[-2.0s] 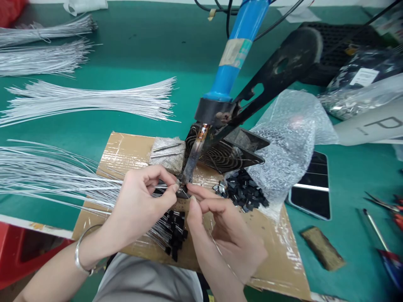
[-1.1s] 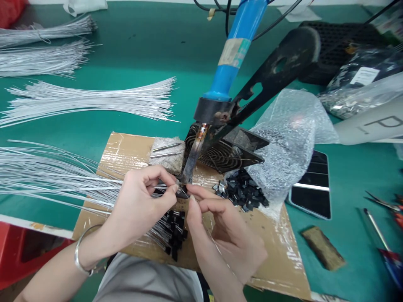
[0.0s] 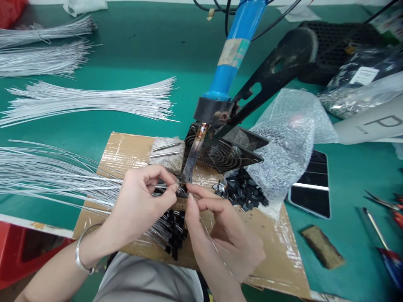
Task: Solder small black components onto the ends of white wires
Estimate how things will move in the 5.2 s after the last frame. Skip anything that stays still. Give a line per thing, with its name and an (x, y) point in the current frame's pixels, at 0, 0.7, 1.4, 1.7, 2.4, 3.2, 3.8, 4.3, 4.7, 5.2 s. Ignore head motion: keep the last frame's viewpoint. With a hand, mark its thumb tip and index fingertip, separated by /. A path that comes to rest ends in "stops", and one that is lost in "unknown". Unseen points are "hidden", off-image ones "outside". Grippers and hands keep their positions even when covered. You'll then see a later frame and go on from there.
thin silver solder wire: (213, 244) (212, 243) (211, 243) (212, 242) (211, 242) (212, 242) (214, 242) (214, 241) (225, 242) (213, 248)
pair of white wires: (160, 187) (160, 187) (160, 187) (160, 188) (160, 188) (160, 187) (160, 188) (160, 188) (155, 192) (153, 203)
small black component: (179, 187) (179, 187) (179, 187) (180, 188) (180, 189) (179, 188) (179, 189) (179, 188) (175, 193) (175, 206)
left hand: (178, 187)/(176, 190) (177, 187)/(175, 192) (176, 188)/(175, 192) (177, 189)/(175, 193) (177, 189)/(176, 193) (178, 189)/(175, 193) (178, 188)/(175, 193) (177, 188)/(175, 193) (172, 192)/(167, 198) (168, 204)/(163, 210)
right hand: (191, 199)/(191, 210) (190, 199)/(191, 209) (189, 199)/(190, 208) (190, 198)/(189, 207) (187, 200)/(189, 207) (186, 198)/(188, 206) (188, 197)/(188, 206) (188, 195)/(188, 205) (206, 196)/(201, 198) (182, 203)/(176, 211)

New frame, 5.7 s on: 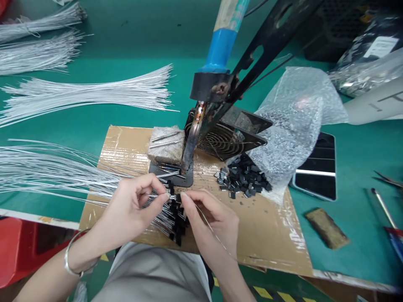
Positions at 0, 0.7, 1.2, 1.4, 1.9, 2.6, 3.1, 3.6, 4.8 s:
brown cleaning sponge: (327, 228) (327, 228) (327, 228) (327, 228) (334, 232) (222, 191) (181, 179) (181, 182) (354, 226)
thin silver solder wire: (213, 232) (213, 232) (231, 221) (289, 242) (393, 283) (271, 232) (225, 208) (227, 213) hidden
pair of white wires: (153, 195) (153, 196) (153, 197) (148, 193) (149, 179) (149, 191) hidden hidden hidden
small black component: (176, 197) (176, 197) (172, 197) (167, 194) hidden hidden hidden hidden hidden
left hand: (166, 195)/(163, 201) (167, 195)/(164, 202) (164, 196)/(163, 204) (157, 196)/(162, 200) (146, 184)/(148, 174) (139, 190)/(142, 187) (168, 177)/(171, 170) (166, 179)/(172, 176) (101, 107)/(111, 107)
right hand: (183, 195)/(178, 204) (183, 195)/(178, 204) (238, 201)/(198, 195) (316, 218)/(257, 208) (326, 227)/(348, 241) (226, 192)/(236, 188) (187, 179)/(191, 176) (187, 180)/(191, 179) unknown

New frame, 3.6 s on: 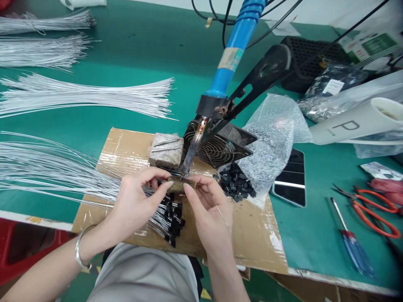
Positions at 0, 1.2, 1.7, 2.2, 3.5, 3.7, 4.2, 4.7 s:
brown cleaning sponge: (179, 185) (318, 226) stops
thin silver solder wire: (220, 213) hidden hidden (224, 246) (194, 253) (205, 248) (195, 223) (210, 238)
pair of white wires: hidden hidden (91, 102) (103, 170) (151, 223) (154, 218) (152, 216) (148, 209)
left hand: (166, 181)/(171, 179) (104, 108)/(114, 109) (92, 99)/(95, 105) (81, 161)/(89, 162) (148, 226)/(163, 229) (157, 217)/(156, 232) (172, 212)/(161, 224) (168, 205)/(162, 215)

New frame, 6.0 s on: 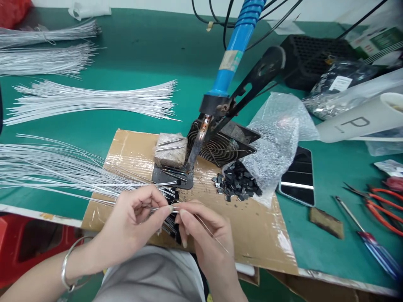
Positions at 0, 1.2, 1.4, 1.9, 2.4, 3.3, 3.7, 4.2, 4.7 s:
thin silver solder wire: (213, 235) (214, 232) (214, 232) (215, 230) (215, 231) (209, 231) (208, 228) (209, 232) (214, 227)
right hand: (181, 212)/(172, 209) (180, 211)/(174, 216) (181, 210)/(176, 217) (182, 210)/(179, 217) (185, 204)/(175, 201) (180, 205)/(175, 210) (184, 204)/(176, 202) (179, 208)/(175, 210) (182, 211)/(180, 218)

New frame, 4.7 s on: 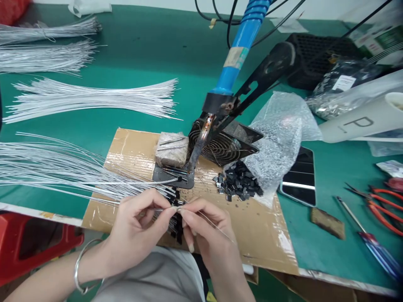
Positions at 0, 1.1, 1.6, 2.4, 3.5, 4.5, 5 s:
thin silver solder wire: (215, 227) (217, 226) (214, 228) (242, 218) (245, 227) (225, 225) (222, 228)
pair of white wires: (156, 210) (158, 210) (158, 209) (155, 206) (160, 202) (161, 198) (163, 189)
small black component: hidden hidden hidden hidden (203, 200) (181, 196) (181, 187)
left hand: (170, 208)/(168, 219) (168, 206)/(171, 218) (170, 205)/(170, 217) (169, 203)/(168, 212) (171, 199)/(172, 206) (176, 196)/(176, 204) (179, 189)/(177, 194)
right hand: (184, 211)/(181, 218) (185, 208)/(181, 216) (184, 208)/(179, 212) (258, 202)/(216, 202) (204, 196)/(204, 196) (185, 195)/(183, 198) (213, 199)/(205, 197)

